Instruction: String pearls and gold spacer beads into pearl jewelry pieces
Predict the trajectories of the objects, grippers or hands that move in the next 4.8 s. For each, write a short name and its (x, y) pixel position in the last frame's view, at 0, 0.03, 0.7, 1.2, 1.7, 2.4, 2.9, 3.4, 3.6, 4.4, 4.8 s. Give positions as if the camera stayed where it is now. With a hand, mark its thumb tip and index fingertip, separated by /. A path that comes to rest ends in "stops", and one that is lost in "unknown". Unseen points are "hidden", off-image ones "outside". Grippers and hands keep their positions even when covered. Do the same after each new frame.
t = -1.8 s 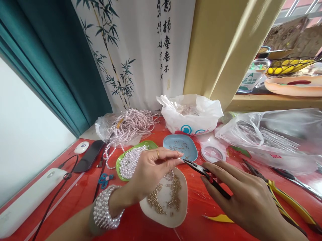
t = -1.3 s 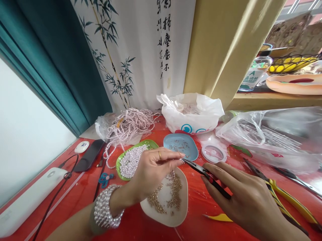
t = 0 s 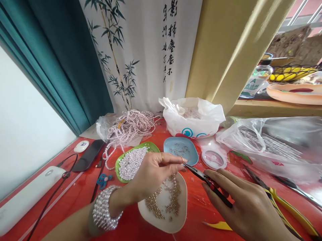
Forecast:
right hand: (208, 183)/(201, 175) (209, 183)/(202, 176) (204, 185)/(197, 182) (200, 185)/(195, 183) (203, 185)/(199, 180) (203, 183)/(199, 177) (204, 183)/(201, 179) (205, 183)/(200, 177) (205, 183)/(199, 177) (206, 185)/(200, 178) (203, 186)/(198, 183)

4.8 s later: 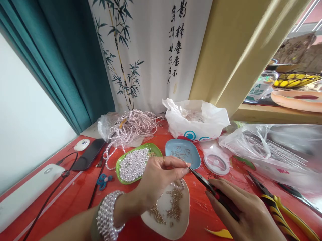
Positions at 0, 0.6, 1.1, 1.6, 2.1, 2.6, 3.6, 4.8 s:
black and red handled pliers: (213, 190) (214, 192) (216, 190) (210, 187) (232, 222) stops
pearl and gold bead bracelet: (176, 185) (174, 188) (173, 187) (171, 186) (203, 180) (257, 177) (240, 158) (213, 189)
left hand: (189, 170)/(188, 168) (190, 174)/(191, 172) (193, 174)/(190, 168) (189, 167)/(192, 165) (197, 186)/(191, 159) outside (204, 194)/(197, 173) (194, 239)/(204, 225)
right hand: (209, 192)/(203, 189) (215, 194)/(206, 186) (214, 190)/(208, 183) (207, 192)/(206, 179) (208, 176)/(192, 171) (246, 148)/(247, 165) (226, 144)/(211, 151) (204, 194)/(220, 208)

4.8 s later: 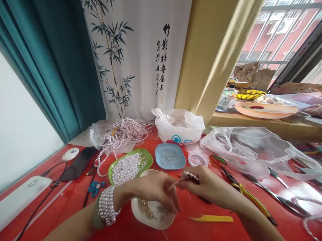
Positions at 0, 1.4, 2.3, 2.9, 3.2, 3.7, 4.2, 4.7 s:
pearl and gold bead bracelet: (190, 177) (192, 174) (186, 185) (189, 182) (187, 187) (178, 179) (174, 174) (174, 181)
left hand: (177, 215)/(185, 206) (187, 195)/(187, 196) (189, 198)/(192, 190) (189, 192)/(191, 174) (179, 170)/(185, 171) (180, 173)/(189, 172) (172, 161)/(178, 160) (174, 159)/(181, 164)
right hand: (184, 182)/(195, 190) (186, 163)/(175, 164) (192, 164)/(183, 160) (196, 163)/(187, 157) (196, 162)/(189, 158) (185, 170)/(182, 173) (205, 141)/(203, 142) (182, 102)/(184, 99)

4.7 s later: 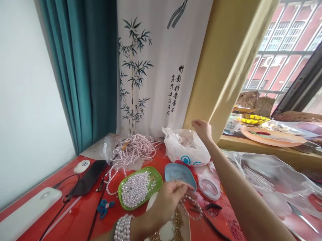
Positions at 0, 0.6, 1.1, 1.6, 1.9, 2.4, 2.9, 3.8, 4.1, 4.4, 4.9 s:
pearl and gold bead bracelet: (191, 207) (194, 228) outside outside outside outside outside outside outside outside outside
left hand: (190, 182)/(196, 189) (196, 194)/(201, 202) outside/(223, 239) outside outside outside outside outside outside outside outside
right hand: (191, 124)/(193, 121) (206, 168)/(191, 160) outside unknown

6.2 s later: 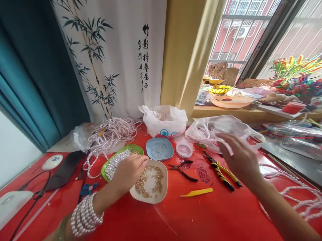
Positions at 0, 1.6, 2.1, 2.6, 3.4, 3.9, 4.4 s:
spool of clear beading thread: (184, 149) (186, 151) (185, 151) (181, 150) (179, 154) (178, 151) (178, 150)
left hand: (146, 160)/(149, 160) (184, 161)/(188, 162) (182, 159)/(184, 161) (181, 156)/(179, 156) (185, 156)/(178, 155) (182, 157)/(176, 151) (179, 155)/(176, 153)
right hand: (218, 142)/(214, 135) (234, 183)/(234, 189) (215, 185)/(217, 192) (222, 184)/(223, 192) unknown

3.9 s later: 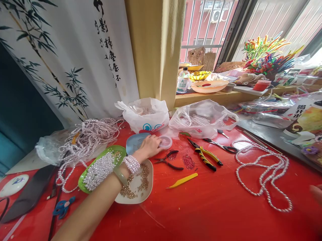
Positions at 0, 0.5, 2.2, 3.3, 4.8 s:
left hand: (167, 148)/(162, 143) (165, 147)/(162, 145) (157, 144)/(168, 140) (165, 152)/(166, 143) (161, 129)/(162, 133)

